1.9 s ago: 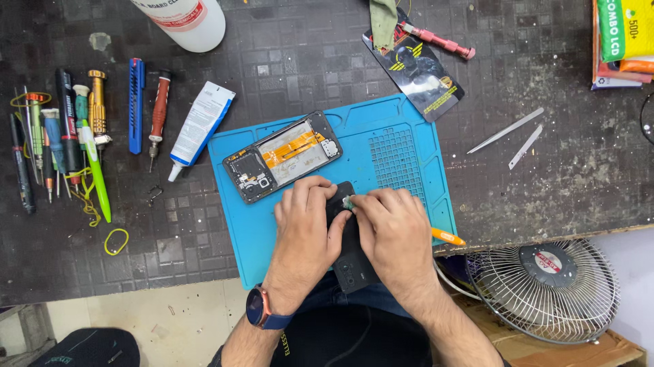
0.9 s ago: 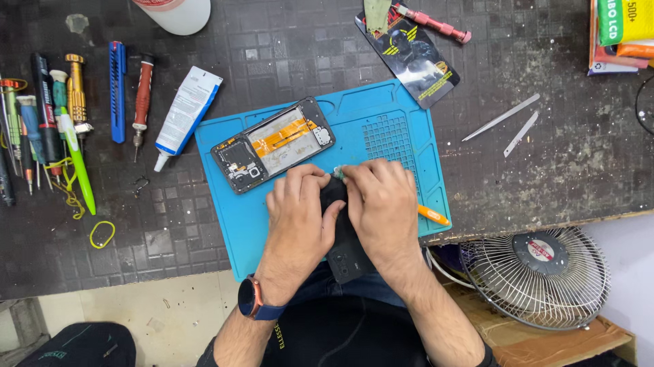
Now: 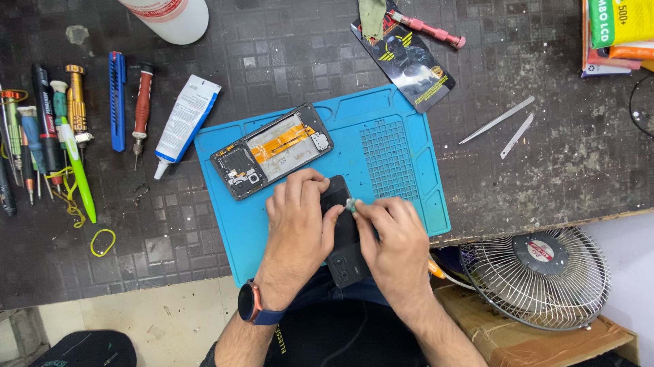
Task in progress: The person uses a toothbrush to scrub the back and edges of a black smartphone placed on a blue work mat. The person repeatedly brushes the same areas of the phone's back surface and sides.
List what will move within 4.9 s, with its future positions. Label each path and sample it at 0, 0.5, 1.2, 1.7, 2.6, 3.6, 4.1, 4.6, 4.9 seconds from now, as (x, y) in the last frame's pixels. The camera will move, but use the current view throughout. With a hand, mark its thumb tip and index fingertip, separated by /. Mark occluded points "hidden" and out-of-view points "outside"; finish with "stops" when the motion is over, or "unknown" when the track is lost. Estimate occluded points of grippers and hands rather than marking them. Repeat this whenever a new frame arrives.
black smartphone back panel: (340, 232) (344, 231) (348, 235) (347, 211) (344, 206) stops
orange-handled toothbrush: (396, 242) (434, 260) (414, 300) (442, 240) (429, 200) (409, 184) (409, 189) stops
left hand: (338, 211)/(324, 185) (338, 210)/(324, 179) (338, 207)/(324, 193) (340, 211)/(336, 181) stops
right hand: (357, 215)/(360, 204) (398, 234)/(402, 219) (389, 274)/(390, 261) (401, 221)/(405, 209) (380, 197)/(379, 185) (363, 184)/(358, 174) (362, 186)/(359, 175) stops

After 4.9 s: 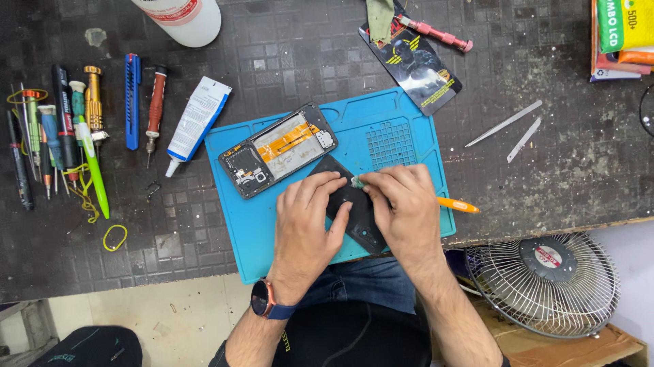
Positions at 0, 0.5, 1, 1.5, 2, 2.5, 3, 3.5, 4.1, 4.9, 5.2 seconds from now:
orange-handled toothbrush: (415, 196) (414, 199) (420, 201) (423, 204) (425, 209) (426, 218) (432, 227) (432, 229) (423, 225) (439, 248) (437, 243)
left hand: (348, 208)/(341, 181) (348, 207)/(341, 181) (348, 207)/(341, 181) (348, 208)/(341, 182) (348, 208)/(342, 182) (348, 209)/(342, 182) (348, 209)/(342, 182) (348, 208)/(342, 182) (348, 208)/(342, 181) (349, 214)/(379, 194) (351, 213)/(375, 198)
right hand: (370, 188)/(368, 178) (370, 189)/(367, 177) (375, 189)/(372, 179) (378, 196)/(373, 184) (383, 203)/(379, 187) (383, 203)/(380, 186) (390, 212)/(386, 193) (391, 210)/(388, 193) (381, 209)/(379, 190) (411, 222)/(416, 210) (413, 218)/(419, 207)

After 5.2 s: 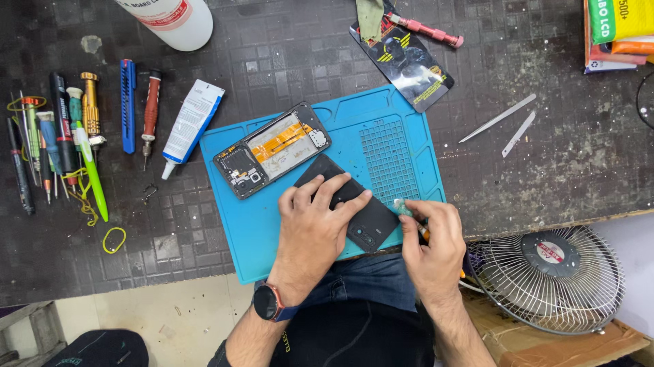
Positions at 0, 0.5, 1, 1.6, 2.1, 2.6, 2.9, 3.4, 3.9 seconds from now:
black smartphone back panel: (345, 204) (347, 206) (342, 216) (340, 211) (342, 213) (340, 210) (336, 204) stops
orange-handled toothbrush: (430, 240) (440, 244) (428, 258) (446, 244) (440, 245) (437, 244) (430, 246) (420, 249) (407, 233)
left hand: (344, 212)/(367, 196) (342, 212)/(349, 194) (315, 208)/(314, 181) (360, 215)/(342, 188) (362, 214)/(349, 193) (360, 226)/(359, 192) (353, 216)/(354, 188) (352, 210)/(335, 185) (353, 209)/(336, 183)
right hand: (406, 215)/(412, 204) (427, 216)/(429, 195) (369, 252)/(387, 204) (427, 220)/(426, 183) (416, 219)/(415, 195) (417, 223)/(411, 193) (403, 217)/(402, 192) (391, 218)/(390, 197) (380, 200)/(384, 192)

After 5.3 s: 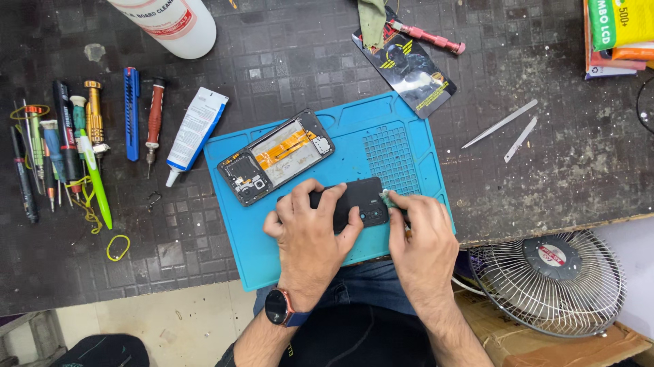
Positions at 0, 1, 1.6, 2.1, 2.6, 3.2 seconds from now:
orange-handled toothbrush: (415, 243) (427, 216) (425, 219) (425, 225) (423, 227) (425, 244)
right hand: (393, 210)/(395, 196) (386, 199)/(385, 185) (387, 197)/(387, 184) (387, 199)/(388, 187) (385, 203)/(385, 187) (389, 217)/(391, 204)

